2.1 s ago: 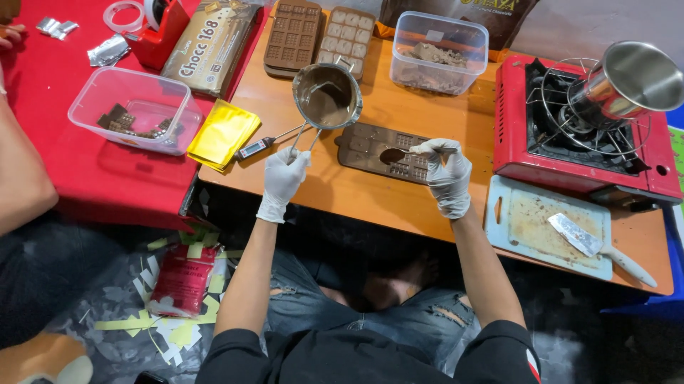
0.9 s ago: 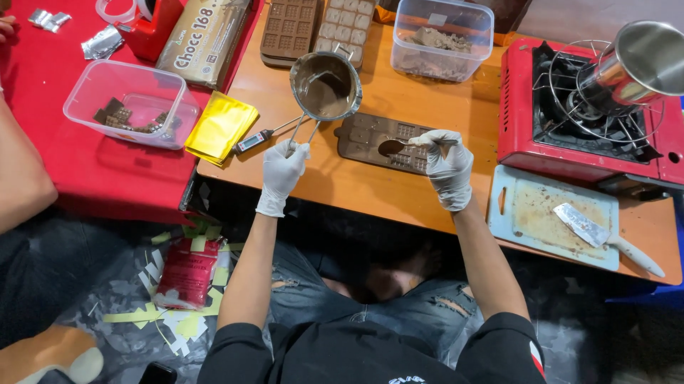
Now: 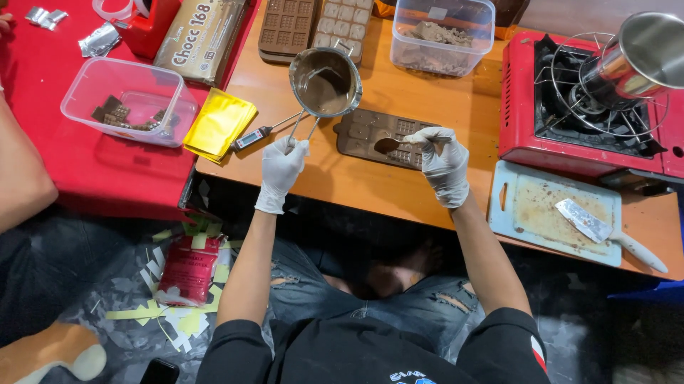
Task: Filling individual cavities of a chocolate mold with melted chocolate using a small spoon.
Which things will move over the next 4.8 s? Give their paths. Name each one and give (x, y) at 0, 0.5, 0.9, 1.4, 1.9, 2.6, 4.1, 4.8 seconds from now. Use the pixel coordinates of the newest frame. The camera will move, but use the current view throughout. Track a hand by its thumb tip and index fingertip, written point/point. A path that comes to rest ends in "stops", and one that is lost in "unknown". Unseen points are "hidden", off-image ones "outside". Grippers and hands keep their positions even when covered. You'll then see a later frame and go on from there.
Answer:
metal spoon: (410, 142) (409, 141) (409, 142) (405, 142) (405, 146) (414, 146) (423, 131) (387, 73)
right hand: (410, 133)/(418, 138) (409, 132)/(417, 136) (407, 134)/(417, 136) (404, 134)/(412, 136) (404, 137)/(412, 139) (417, 134)/(421, 140) (451, 112)/(451, 116) (406, 61)/(414, 58)

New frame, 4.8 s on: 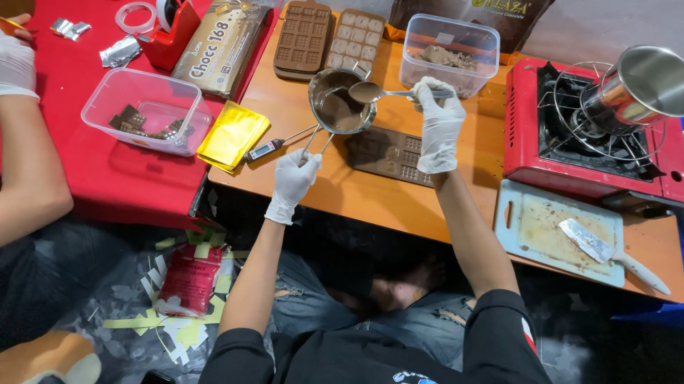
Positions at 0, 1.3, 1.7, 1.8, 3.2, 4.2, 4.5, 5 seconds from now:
metal spoon: (399, 94) (371, 101) (369, 101) (368, 101) (355, 110) (351, 115) stops
right hand: (418, 84)/(425, 81) (377, 104)/(386, 96) (376, 104)/(384, 96) (376, 104)/(383, 97) (367, 111)/(372, 104) (361, 118)/(367, 111) (359, 119)/(365, 113) (359, 123)/(363, 118)

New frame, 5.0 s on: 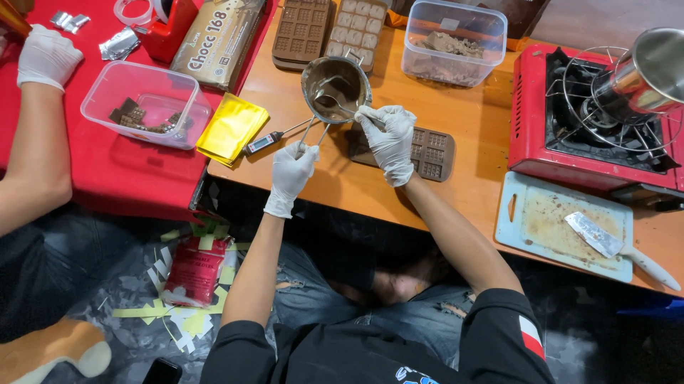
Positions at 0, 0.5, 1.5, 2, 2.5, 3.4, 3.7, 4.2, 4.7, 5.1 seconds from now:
metal spoon: (348, 110) (348, 115) (342, 118) (352, 116) (360, 105) (364, 105) (366, 106) (362, 106) (405, 87) (457, 113)
right hand: (357, 114)/(361, 109) (354, 120)/(360, 114) (347, 124)/(348, 121) (359, 114)/(365, 108) (374, 103)/(376, 100) (381, 99)/(384, 96) (378, 102)/(382, 97) (381, 98)/(380, 96) (430, 81)/(424, 84) (479, 105)/(477, 107)

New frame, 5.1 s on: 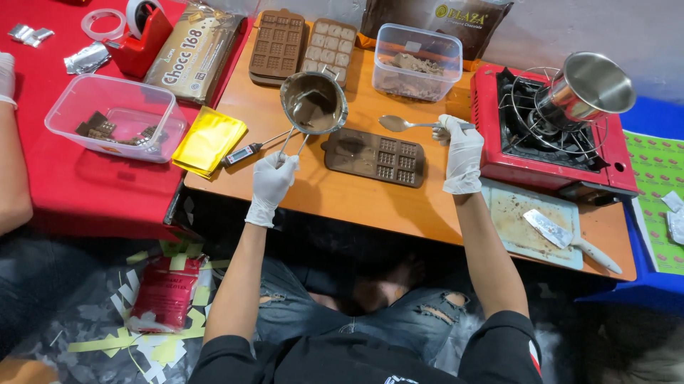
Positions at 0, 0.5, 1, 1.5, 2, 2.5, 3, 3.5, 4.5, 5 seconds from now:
metal spoon: (423, 125) (424, 135) (423, 135) (425, 134) (430, 133) (420, 137) (419, 139) (414, 144) (417, 143) (425, 137)
right hand: (443, 117)/(440, 119) (441, 126)/(439, 129) (441, 126)/(439, 130) (443, 127)/(442, 130) (451, 128)/(448, 134) (430, 134)/(434, 138) (428, 138)/(432, 141) (421, 140)/(426, 141) (421, 141)/(427, 142) (436, 130)/(438, 134)

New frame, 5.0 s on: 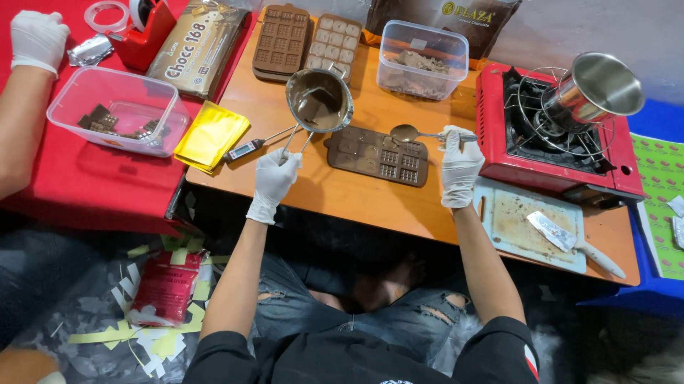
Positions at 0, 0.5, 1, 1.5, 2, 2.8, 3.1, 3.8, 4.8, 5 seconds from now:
metal spoon: (431, 135) (434, 127) (361, 94) (343, 117) (337, 118) (357, 109) (394, 99) (429, 132) stops
right hand: (443, 129)/(444, 133) (456, 119)/(454, 120) (381, 83)/(379, 83) (346, 109)/(350, 112) (344, 112)/(349, 114) (377, 95)/(373, 98) (417, 88)/(415, 89) (445, 122)/(441, 130) (441, 126)/(441, 131) (439, 126)/(438, 132)

